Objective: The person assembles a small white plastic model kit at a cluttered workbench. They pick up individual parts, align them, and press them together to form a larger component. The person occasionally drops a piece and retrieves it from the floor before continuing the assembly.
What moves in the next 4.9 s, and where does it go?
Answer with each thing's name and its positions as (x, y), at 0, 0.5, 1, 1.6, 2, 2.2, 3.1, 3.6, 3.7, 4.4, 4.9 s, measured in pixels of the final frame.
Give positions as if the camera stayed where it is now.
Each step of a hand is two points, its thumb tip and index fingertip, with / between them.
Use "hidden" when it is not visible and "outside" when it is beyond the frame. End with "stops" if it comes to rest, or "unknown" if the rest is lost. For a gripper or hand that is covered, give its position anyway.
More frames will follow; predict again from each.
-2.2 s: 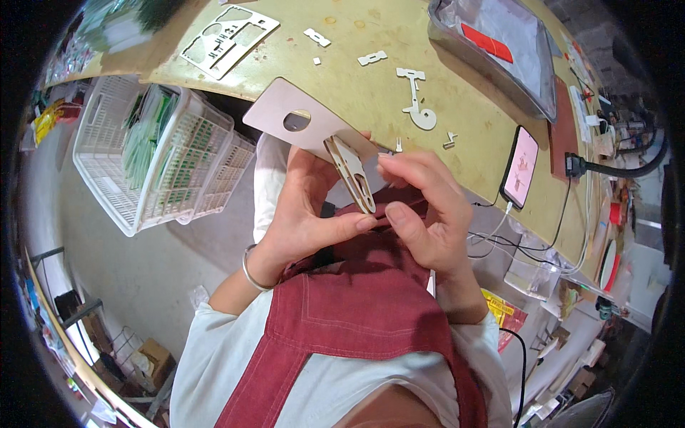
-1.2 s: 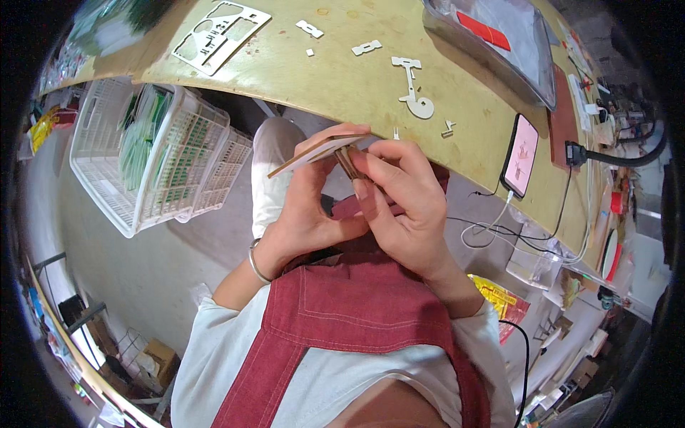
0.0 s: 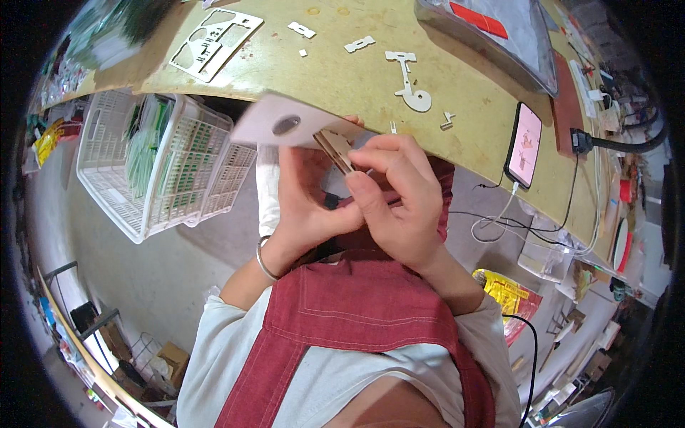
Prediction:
white base plate with round hole and upright brackets: (310, 131) (349, 148) (359, 161) (333, 129) (335, 139) (323, 157) (328, 162) (334, 114) (343, 119) (362, 124) (355, 118)
left hand: (374, 201)/(323, 117) (284, 178)/(360, 131) (295, 184)/(365, 148) (374, 218)/(344, 123) (381, 207)/(345, 129) (380, 196)/(344, 129) (380, 187)/(340, 132) (322, 128)/(353, 103) (303, 117)/(358, 108) (312, 99)/(363, 108) (345, 107)/(364, 113)
right hand: (354, 177)/(362, 157) (346, 208)/(345, 117) (346, 198)/(347, 146) (373, 200)/(385, 149) (359, 180)/(363, 148) (353, 185)/(361, 158) (355, 175)/(358, 162) (401, 138)/(400, 127) (396, 142)/(400, 124) (367, 157)/(373, 105) (360, 148)/(358, 107)

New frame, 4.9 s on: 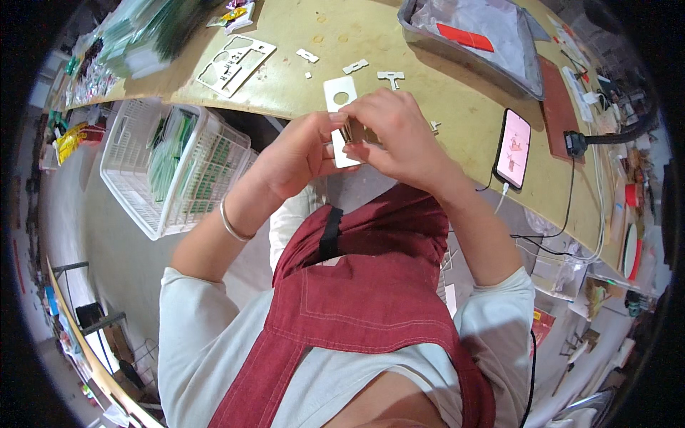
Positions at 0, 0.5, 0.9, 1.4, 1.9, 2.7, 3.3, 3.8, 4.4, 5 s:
white base plate with round hole and upright brackets: (344, 122) (336, 107) (333, 113) (346, 107) stops
round white cam piece: (407, 112) (407, 112) (407, 112) (407, 112) (407, 112) (355, 131) (347, 99) (346, 100) (349, 100) (343, 102)
small zigzag crank piece: (435, 127) (435, 127) (435, 127) (435, 127) (435, 127) (435, 127) (435, 127) (435, 127) (423, 141) (440, 139)
left hand: (338, 116)/(357, 123) (332, 119)/(341, 113) (333, 135)/(342, 140) (327, 133)/(340, 147) (295, 159)/(307, 168) (348, 153)/(344, 106) (352, 118)/(347, 76) (351, 119)/(343, 82) (352, 120)/(346, 84) (346, 122)/(340, 86)
right hand: (353, 152)/(349, 116) (362, 152)/(363, 132) (379, 147)/(381, 131) (446, 123)/(448, 112) (424, 120)/(426, 105) (371, 135)/(364, 128) (402, 151)/(402, 140) (418, 159)/(433, 132) (417, 164)/(422, 145) (439, 155)/(441, 144)

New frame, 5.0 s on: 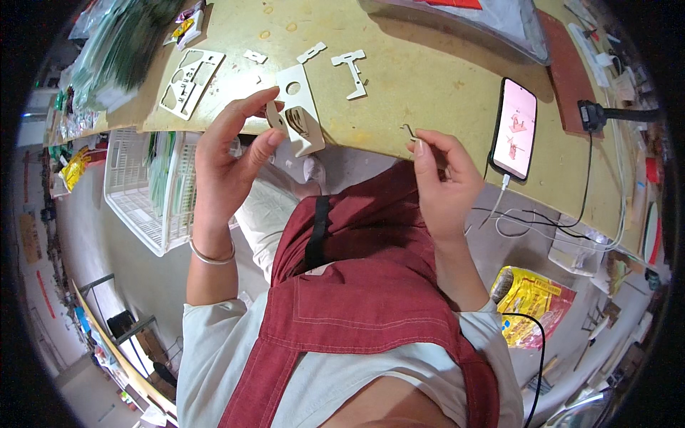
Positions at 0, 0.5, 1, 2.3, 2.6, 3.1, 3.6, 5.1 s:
round white cam piece: (274, 117) (273, 114) (279, 112) (277, 111) (278, 111) (278, 112) (283, 115) (292, 120)
small zigzag crank piece: (410, 133) (367, 128) (334, 120) (310, 117) (309, 117) (308, 121) (312, 119) (305, 126)
left hand: (286, 135)/(274, 93) (283, 133)/(275, 91) (290, 131)/(282, 88) (285, 130)/(278, 91) (285, 134)/(281, 91) (282, 137)/(281, 90) (286, 141)/(290, 94) (299, 142)/(297, 95)
right hand: (417, 148)/(418, 134) (393, 132)/(380, 123) (350, 121)/(341, 113) (322, 120)/(312, 115) (321, 120)/(312, 120) (319, 124)/(310, 120) (323, 126)/(315, 121) (316, 129)/(317, 126)

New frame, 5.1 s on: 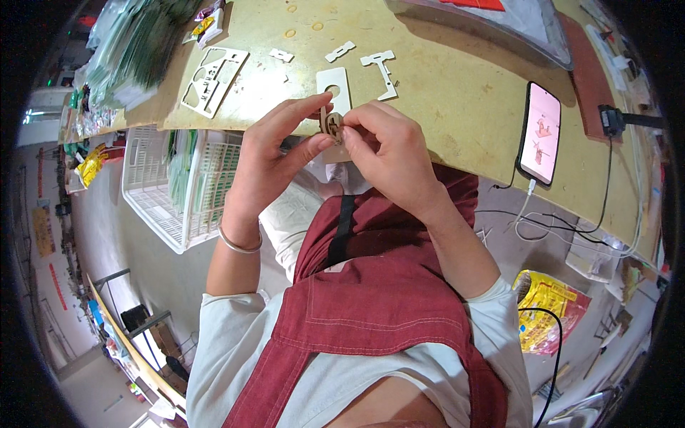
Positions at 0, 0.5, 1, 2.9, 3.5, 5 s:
white base plate with round hole and upright brackets: (335, 113) (335, 113) (335, 113) (335, 113) (326, 96) (322, 90)
round white cam piece: (323, 120) (328, 117) (332, 113) (337, 105) (340, 101) (377, 94)
left hand: (331, 143)/(329, 95) (337, 140)/(334, 93) (342, 135)/(329, 92) (335, 121)/(332, 90) (342, 123)/(336, 91) (372, 120)/(362, 92)
right hand: (348, 130)/(349, 126) (349, 130)/(349, 124) (353, 129)/(345, 119) (354, 114)/(349, 107) (359, 111)/(356, 104) (389, 109)/(379, 104)

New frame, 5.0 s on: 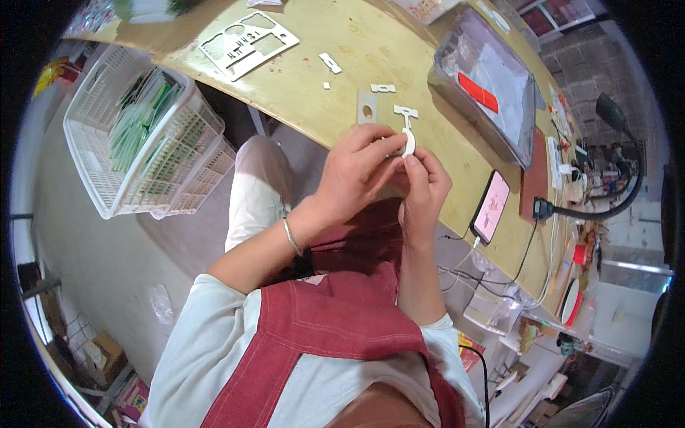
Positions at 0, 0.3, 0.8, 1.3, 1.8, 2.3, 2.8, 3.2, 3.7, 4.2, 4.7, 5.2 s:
white base plate with round hole and upright brackets: (368, 118) (367, 111) (363, 109) (361, 111) (382, 153) (418, 180) (452, 176) (450, 176) (449, 176) (454, 172) (467, 173) (487, 179)
round white cam piece: (408, 142) (412, 148) (415, 147) (414, 147) (424, 153) (456, 182) (484, 186) (481, 184) (478, 184) (488, 177) (498, 189) hidden
left hand: (395, 160)/(404, 137) (400, 165)/(406, 147) (401, 167)/(407, 145) (401, 168)/(406, 145) (388, 185)/(391, 138) (375, 186)/(383, 150) (458, 276)/(472, 285) (569, 370)/(573, 390) (474, 338)/(481, 338) (282, 203)/(280, 191) (305, 276)/(310, 268) (299, 243)/(295, 239)
right hand: (410, 158)/(400, 149) (416, 160)/(403, 151) (415, 158)/(404, 152) (412, 159)/(403, 151) (422, 165)/(412, 156) (455, 195)/(446, 182) (480, 196)/(475, 184) (476, 195)/(471, 186) (474, 195)/(469, 186) (483, 191)/(479, 180) (498, 206)/(492, 191) (511, 206)/(502, 195)

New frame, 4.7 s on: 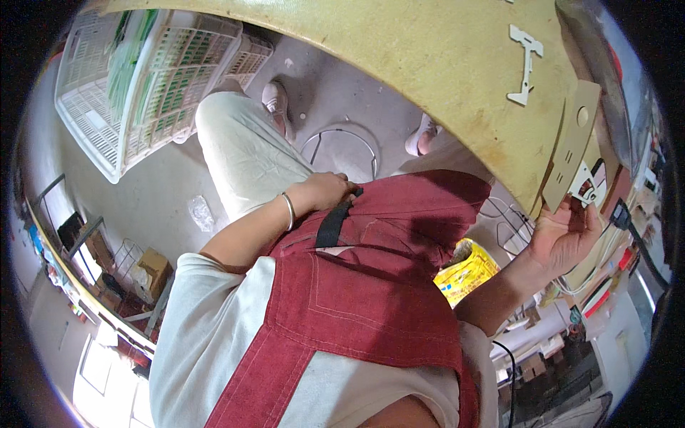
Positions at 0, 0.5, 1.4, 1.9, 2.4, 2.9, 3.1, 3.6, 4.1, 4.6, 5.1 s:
white base plate with round hole and upright brackets: (573, 150) (589, 163) hidden hidden hidden hidden hidden hidden hidden hidden (578, 161)
left hand: (349, 201)/(356, 189) (347, 151)/(343, 144) (361, 144)/(363, 132) (362, 136)/(364, 130) (330, 120)/(328, 108) (320, 99)/(320, 96) (320, 99)/(321, 97) (317, 99)/(316, 99) (312, 100)/(312, 99) (316, 101)/(316, 101) (372, 91)/(375, 88)
right hand: (591, 213)/(592, 190) (601, 216)/(597, 192) (618, 232)/(616, 210) (618, 229)/(618, 210) (607, 206)/(607, 193) (601, 204)/(601, 191) (596, 202)/(597, 191) (595, 202)/(595, 191) (596, 204)/(597, 193) (616, 221)/(616, 207) (589, 200)/(584, 189)

